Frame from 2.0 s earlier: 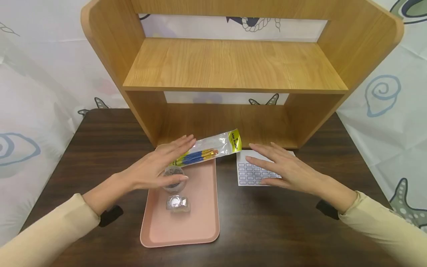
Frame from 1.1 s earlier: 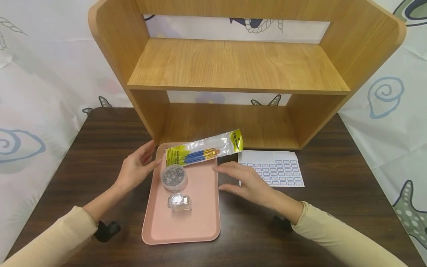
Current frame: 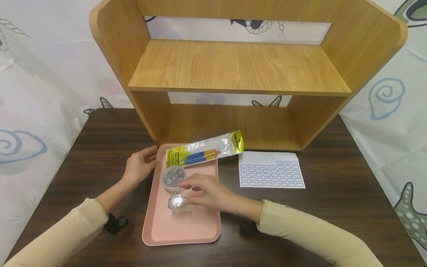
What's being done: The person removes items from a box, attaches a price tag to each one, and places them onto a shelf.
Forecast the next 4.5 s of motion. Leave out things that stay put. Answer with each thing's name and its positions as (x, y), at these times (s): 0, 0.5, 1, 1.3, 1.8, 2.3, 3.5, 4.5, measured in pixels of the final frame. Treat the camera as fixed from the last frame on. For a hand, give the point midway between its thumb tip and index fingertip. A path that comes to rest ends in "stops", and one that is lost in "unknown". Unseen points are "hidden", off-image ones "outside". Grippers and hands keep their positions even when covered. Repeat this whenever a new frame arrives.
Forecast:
clear glass perfume bottle: (179, 204) (179, 204) (178, 203) (178, 203) (185, 198) (220, 177) (264, 190) (266, 190)
right hand: (176, 194) (173, 195) (170, 202) (170, 201) (179, 190) (220, 168) (266, 184) (288, 160)

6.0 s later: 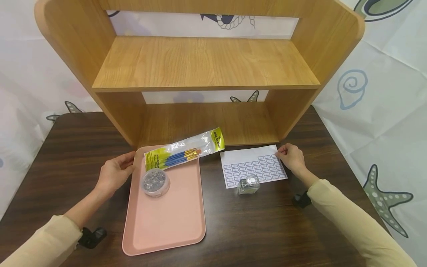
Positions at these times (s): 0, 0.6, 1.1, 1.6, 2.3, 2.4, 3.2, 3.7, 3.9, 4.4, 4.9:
white sheet of blue-bordered labels: (253, 166) (252, 166) (252, 166) (253, 166) (254, 166) (254, 166) (254, 163) (250, 156) (249, 151) (246, 151) (244, 152)
small blue-bordered price sticker: (261, 158) (260, 158) (261, 158) (262, 158) (263, 158) (263, 158) (264, 153) (261, 147) (261, 144) (257, 142) (255, 143)
left hand: (130, 160) (138, 147) (209, 161) (216, 161) (218, 160) (218, 160) (218, 156) (212, 146) (207, 139) (236, 138) (246, 139)
right hand: (273, 153) (273, 153) (273, 153) (274, 154) (275, 154) (275, 154) (276, 150) (275, 144) (275, 142) (272, 140) (269, 139)

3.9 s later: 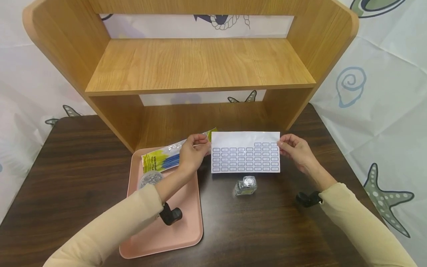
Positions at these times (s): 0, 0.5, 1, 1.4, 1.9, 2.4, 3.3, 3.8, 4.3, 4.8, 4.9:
white sheet of blue-bordered labels: (246, 152) (242, 152) (240, 154) (238, 154) (235, 158) (236, 159) (238, 159) (238, 160) stops
small blue-bordered price sticker: (258, 145) (253, 143) (251, 143) (250, 144) (248, 145) (247, 147) stops
left hand: (203, 141) (232, 139) (242, 140) (243, 143) (243, 143) (243, 145) (243, 147) stops
right hand: (272, 142) (269, 141) (266, 140) (263, 140) (261, 140) stops

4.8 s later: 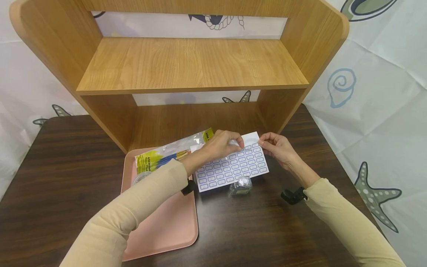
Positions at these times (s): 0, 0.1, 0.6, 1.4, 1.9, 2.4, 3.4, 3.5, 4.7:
white sheet of blue-bordered labels: (230, 162) (230, 162) (231, 162) (233, 160) (245, 159) (248, 161) stops
small blue-bordered price sticker: (242, 149) (242, 149) (242, 149) (245, 148) (225, 154) (211, 165) (226, 170) (228, 171) (241, 176)
left hand: (236, 148) (236, 148) (236, 149) (238, 147) (220, 152) (205, 163) (222, 168) (224, 167) (230, 177)
right hand: (253, 142) (254, 142) (253, 143) (257, 143) (268, 147) (270, 150) (258, 150) (250, 154) (240, 175)

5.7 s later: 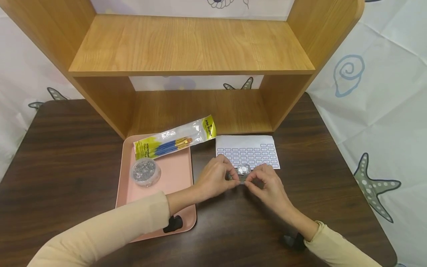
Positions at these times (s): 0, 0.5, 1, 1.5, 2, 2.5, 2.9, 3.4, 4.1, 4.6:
left hand: (232, 182) (232, 180) (232, 180) (232, 180) (231, 178) (231, 178) (230, 177) (230, 177) (230, 174) (232, 171)
right hand: (242, 183) (242, 180) (243, 179) (242, 179) (242, 177) (242, 173) (241, 173) (241, 172) (241, 172) (243, 169)

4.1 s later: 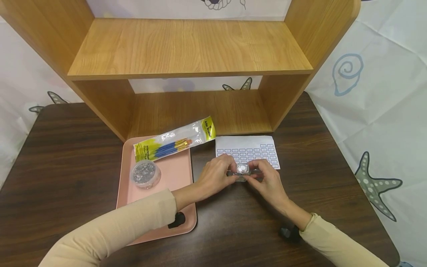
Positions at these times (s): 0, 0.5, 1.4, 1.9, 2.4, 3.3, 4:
clear glass perfume bottle: (242, 173) (241, 173) (240, 173) (240, 173) (240, 174) (261, 119) (278, 46)
small blue-bordered price sticker: (240, 177) hidden hidden hidden hidden (261, 119) (282, 43)
left hand: (230, 175) (232, 172) (232, 173) (233, 173) (233, 174) (249, 114) (271, 34)
right hand: (241, 172) (243, 170) (298, 93) (291, 89) (292, 91) stops

